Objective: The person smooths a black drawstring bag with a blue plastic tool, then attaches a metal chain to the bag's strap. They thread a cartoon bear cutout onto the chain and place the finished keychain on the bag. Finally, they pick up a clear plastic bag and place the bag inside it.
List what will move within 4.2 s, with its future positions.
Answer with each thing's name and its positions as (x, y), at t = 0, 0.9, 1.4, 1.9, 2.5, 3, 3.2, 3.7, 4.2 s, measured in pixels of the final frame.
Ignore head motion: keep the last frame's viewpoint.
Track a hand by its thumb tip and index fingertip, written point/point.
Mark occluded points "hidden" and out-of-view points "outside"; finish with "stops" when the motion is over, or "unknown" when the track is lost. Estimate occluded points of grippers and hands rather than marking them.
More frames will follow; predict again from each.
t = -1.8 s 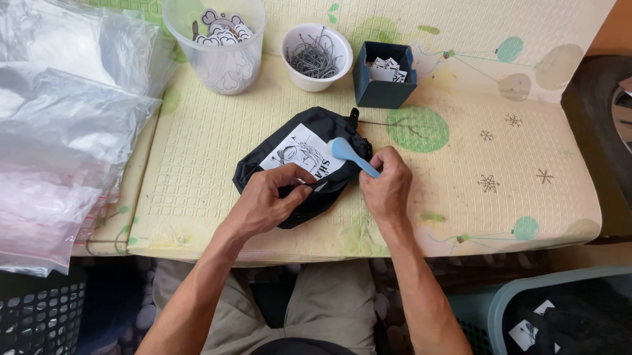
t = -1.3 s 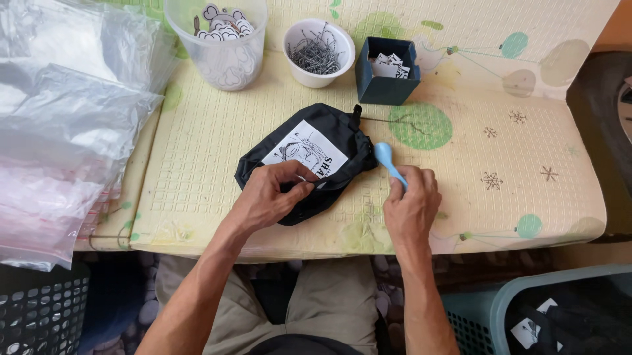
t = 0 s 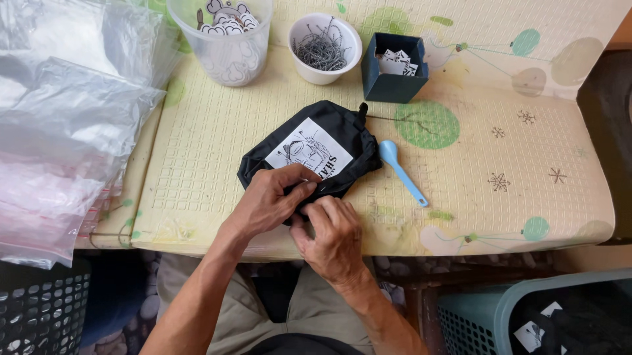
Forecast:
black pouch with white printed patch: (309, 158) (307, 158) (307, 155) (300, 157) (291, 160) (289, 163) (287, 155) (280, 151) (281, 148)
left hand: (311, 186)/(318, 185) (311, 192)/(315, 186) (322, 214)/(320, 182) (304, 210)/(315, 180) (327, 193)/(327, 182) (319, 194)/(316, 194) (311, 191)/(311, 187) (340, 183)/(338, 164) (337, 185)/(339, 166)
right hand: (296, 213)/(304, 216) (321, 212)/(320, 211) (368, 173)/(372, 175) (366, 167)/(376, 171) (361, 169)/(369, 178) (363, 168)/(373, 181) (355, 175)/(369, 183) (346, 177)/(351, 176) (345, 69)/(344, 72)

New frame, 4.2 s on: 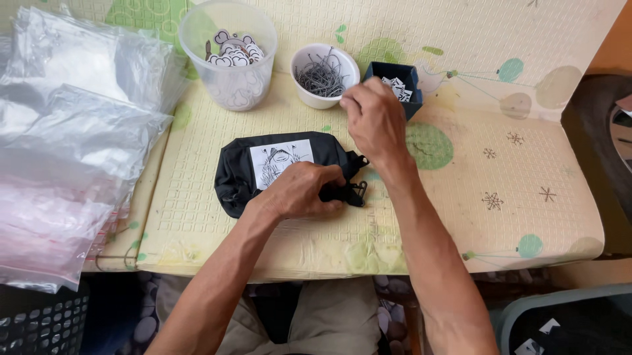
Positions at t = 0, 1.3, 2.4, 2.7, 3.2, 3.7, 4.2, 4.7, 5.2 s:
short metal ball chain: hidden (375, 107) (352, 209) (353, 204) (364, 193) (350, 198) (354, 199) (355, 193) (355, 198)
left hand: (338, 205)/(340, 187) (334, 205)/(338, 188) (336, 192)/(346, 179) (340, 188)/(346, 182) (341, 177)/(347, 177) (341, 189)/(343, 182) (346, 202)/(348, 177) (339, 191)/(350, 182) (338, 185)/(350, 179)
right hand: (345, 97)/(344, 100) (387, 112)/(384, 130) (349, 201)/(352, 205) (346, 200)/(350, 206) (360, 189)/(363, 192) (346, 198)/(352, 205) (355, 194)/(357, 208) (355, 190)/(360, 198) (350, 194)/(369, 189)

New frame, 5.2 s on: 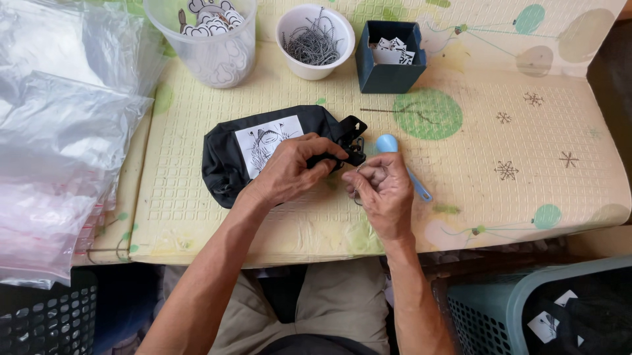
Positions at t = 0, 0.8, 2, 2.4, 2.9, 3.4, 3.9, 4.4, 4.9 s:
short metal ball chain: (353, 177) (341, 167) (350, 163) (351, 159) (347, 160) (350, 159) (348, 158) (352, 164) (361, 174)
left hand: (333, 163)/(345, 156) (330, 149)/(326, 152) (344, 174)/(341, 162) (340, 181)/(340, 173) (344, 180)/(335, 156) (345, 178)/(340, 158) (346, 178)/(339, 156) (334, 176)/(339, 162) (337, 189)/(342, 176)
right hand: (347, 172)/(367, 165) (354, 180)/(359, 176) (362, 150)/(364, 134) (368, 144)/(373, 125) (360, 145)/(363, 125) (368, 150)/(374, 130) (362, 146)/(366, 129) (372, 163)/(371, 155) (385, 160)/(387, 159)

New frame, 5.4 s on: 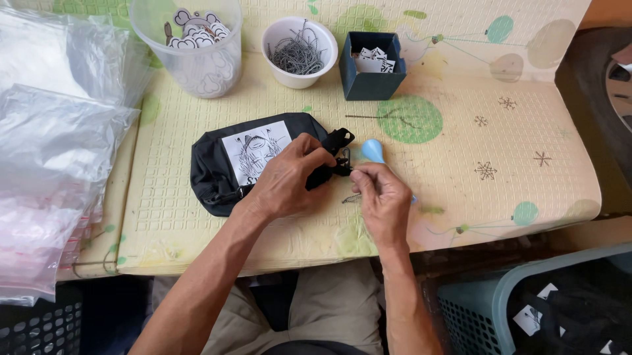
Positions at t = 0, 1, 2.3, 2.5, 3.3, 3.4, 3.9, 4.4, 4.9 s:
short metal ball chain: (353, 191) (332, 169) (326, 170) stops
left hand: (324, 187)/(330, 166) (318, 181)/(324, 170) (314, 173)/(319, 170) (314, 172)/(318, 170) (314, 171)/(319, 168) (317, 175)/(320, 170) (318, 166)/(318, 166) stops
right hand: (357, 172)/(355, 172) (335, 168)/(333, 168) (335, 166)/(333, 168) (334, 166)/(333, 167) (329, 167)/(327, 169) (331, 166)/(330, 168) (324, 172)/(324, 170) (323, 175)/(327, 171) (321, 171)/(323, 168)

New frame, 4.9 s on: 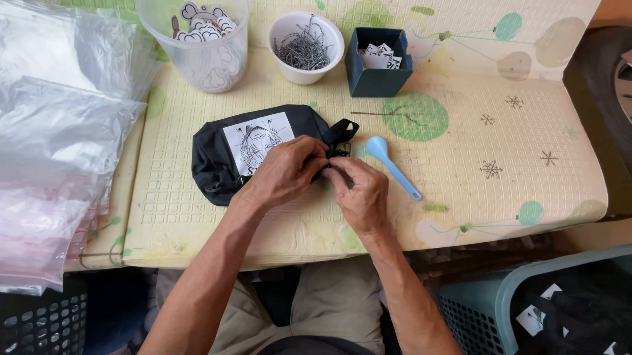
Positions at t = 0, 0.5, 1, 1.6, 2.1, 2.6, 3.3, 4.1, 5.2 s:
cartoon bear cutout: hidden hidden hidden hidden hidden (206, 32) (287, 94) (324, 159) (325, 147)
left hand: (323, 159)/(321, 161) (325, 157)/(322, 160) (321, 152)/(317, 148) (204, 48)/(206, 20) (194, 40)/(197, 27) (200, 43)/(199, 35) (283, 105)/(282, 92) (321, 175)/(327, 156) (329, 158)/(330, 157)
right hand: (326, 166)/(328, 163) (333, 163)/(330, 166) stops

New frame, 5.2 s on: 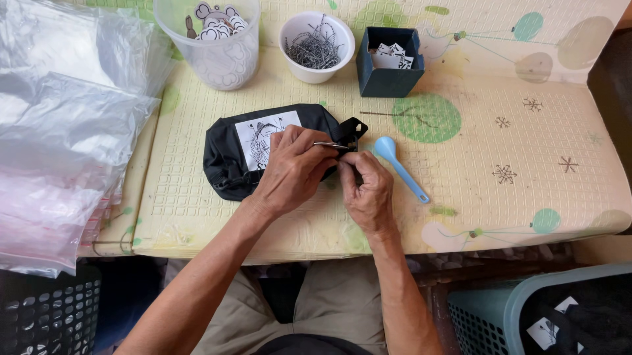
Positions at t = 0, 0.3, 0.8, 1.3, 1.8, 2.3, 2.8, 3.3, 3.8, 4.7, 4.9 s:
cartoon bear cutout: (330, 145) (329, 143) (332, 150) (335, 158) (333, 158) (336, 152) (327, 157) (334, 150) (336, 149) (331, 153) (331, 153)
left hand: (334, 156)/(335, 155) (333, 155)/(331, 157) (320, 160)/(335, 160) (327, 171)/(340, 156) (329, 173)/(339, 157) (324, 163)/(336, 148) (320, 156)/(322, 146) (329, 156)/(333, 149) (329, 158)/(334, 155) (328, 159)/(332, 148) (329, 159)/(331, 148)

